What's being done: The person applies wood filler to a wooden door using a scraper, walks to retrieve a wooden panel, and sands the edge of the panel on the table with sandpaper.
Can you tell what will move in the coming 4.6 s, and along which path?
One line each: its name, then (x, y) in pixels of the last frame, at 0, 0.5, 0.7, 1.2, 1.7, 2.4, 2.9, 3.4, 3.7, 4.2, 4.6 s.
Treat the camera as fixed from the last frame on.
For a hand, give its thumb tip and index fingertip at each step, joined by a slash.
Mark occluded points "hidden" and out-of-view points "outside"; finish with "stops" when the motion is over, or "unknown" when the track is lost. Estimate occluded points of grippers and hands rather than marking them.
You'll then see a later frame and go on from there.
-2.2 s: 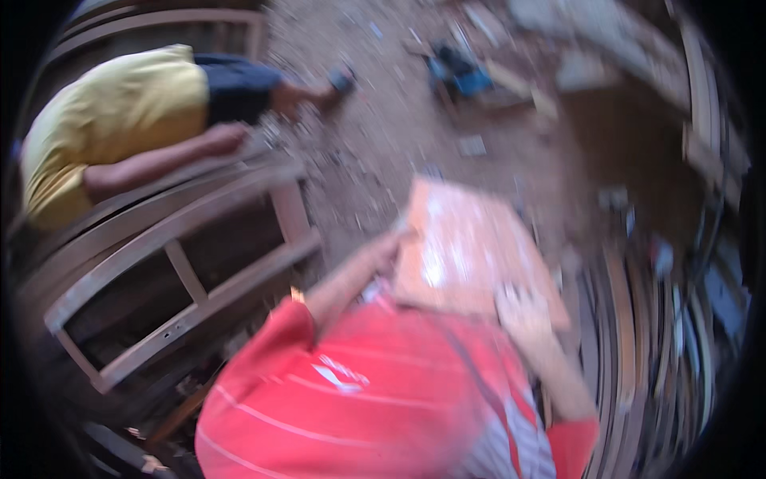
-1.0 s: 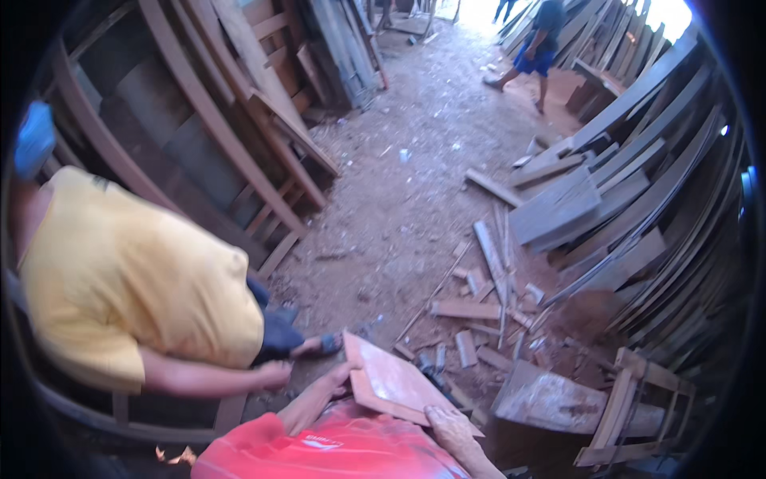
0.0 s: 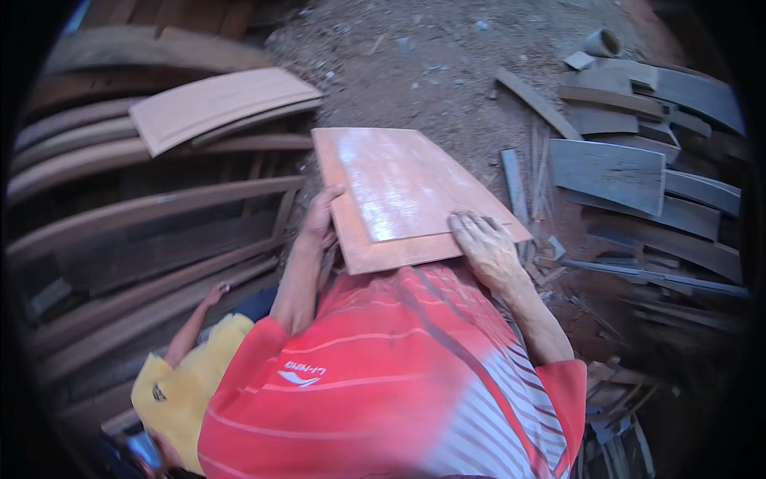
reddish wooden panel: (405, 192) (426, 31) outside outside outside hidden hidden hidden hidden hidden hidden
left hand: (339, 187)/(355, 184) (363, 17)/(374, 27) outside outside unknown
right hand: (465, 239)/(457, 214) (510, 53)/(494, 33) outside outside outside unknown

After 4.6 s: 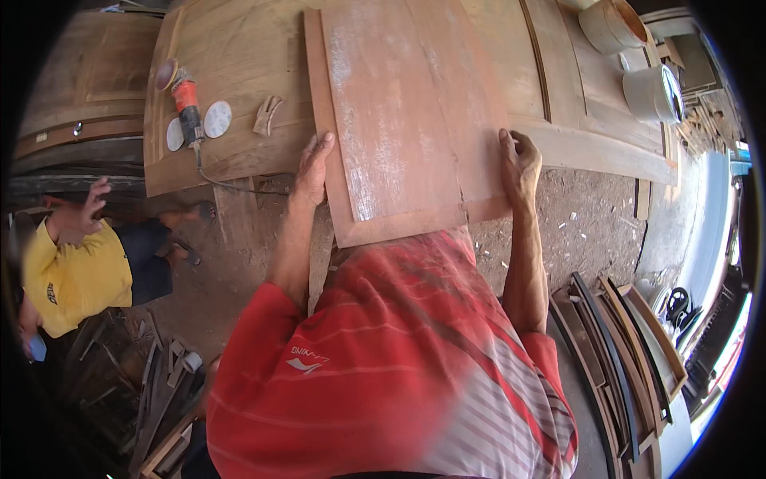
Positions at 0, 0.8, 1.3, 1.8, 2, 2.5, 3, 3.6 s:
reddish wooden panel: (409, 114) (422, 89) (423, 86) (407, 95) (415, 102) (403, 91) stops
flat dark scraper: outside outside outside outside outside outside (441, 163) (434, 215)
left hand: (332, 128)/(340, 124) (354, 140)/(333, 132) (406, 201)/(416, 201) (371, 208)/(377, 202) (443, 205)/(449, 201) (483, 195)/(488, 192) (417, 224)/(433, 212) (426, 216)/(426, 201)
right hand: (505, 125)/(513, 127) (508, 109)/(516, 104) (526, 140)/(538, 124) (504, 98)/(511, 90) (462, 5)/outside outside (449, 174)/(427, 139) (514, 166)/(515, 136)

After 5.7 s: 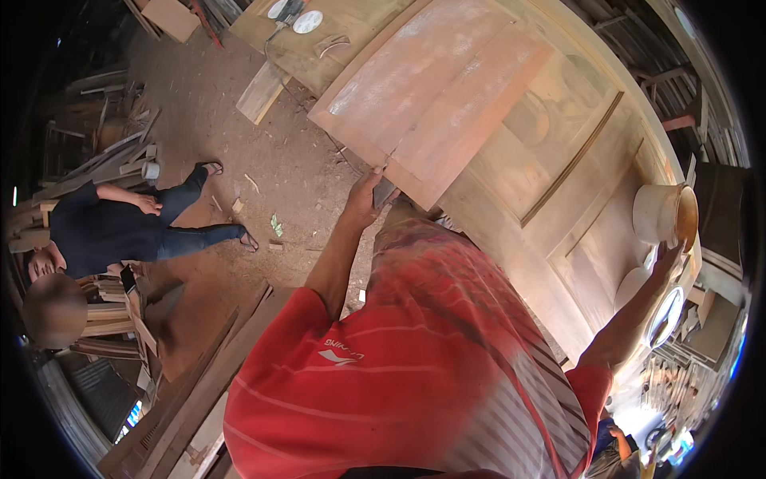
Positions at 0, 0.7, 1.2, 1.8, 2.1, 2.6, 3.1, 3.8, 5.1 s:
flat dark scraper: (383, 192) (379, 191) (358, 178) (366, 194) (381, 200) stops
white bucket of brown filler: (666, 216) (615, 181) (582, 157) stops
small white glue bottle: (646, 241) (646, 241) (646, 241) (646, 241) (647, 229) (620, 229) (621, 225) (681, 105) (633, 232)
left hand: (371, 169)/(385, 164) (371, 174)/(379, 168) (348, 153)/(361, 153) (351, 173)/(366, 171) (370, 175)/(385, 170) (375, 174)/(387, 167) stops
right hand: (675, 233)/(674, 233) (647, 219)/(641, 215) (633, 193)/(636, 197) (640, 235)/(641, 244) (642, 226)/(645, 226) (614, 219)/(615, 224) (616, 217)/(615, 220) (688, 112)/(674, 95) (631, 223)/(629, 228)

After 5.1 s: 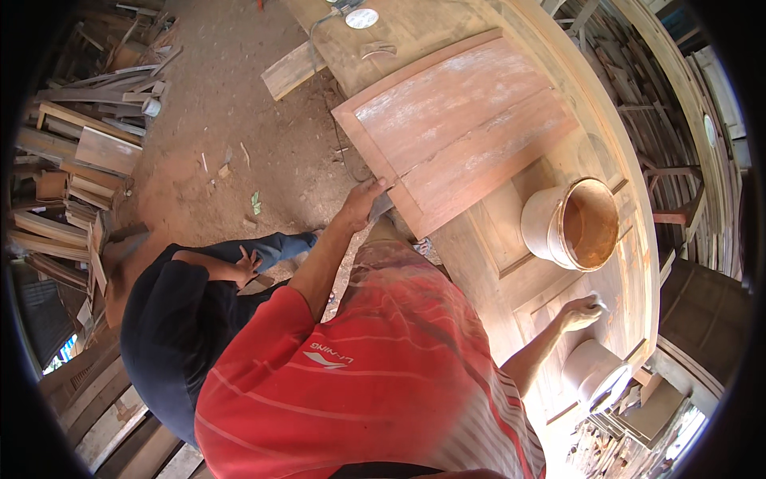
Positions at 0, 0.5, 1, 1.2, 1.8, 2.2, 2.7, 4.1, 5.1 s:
small white glue bottle: (595, 303) (580, 299) stops
right hand: (595, 294)/(593, 299) (576, 292)/(577, 299) (576, 292)/(577, 299) (577, 293)/(575, 300) (576, 293)/(576, 299) (578, 292)/(577, 299) (572, 294)/(572, 303) (542, 268)/(559, 267) (541, 268)/(555, 266)

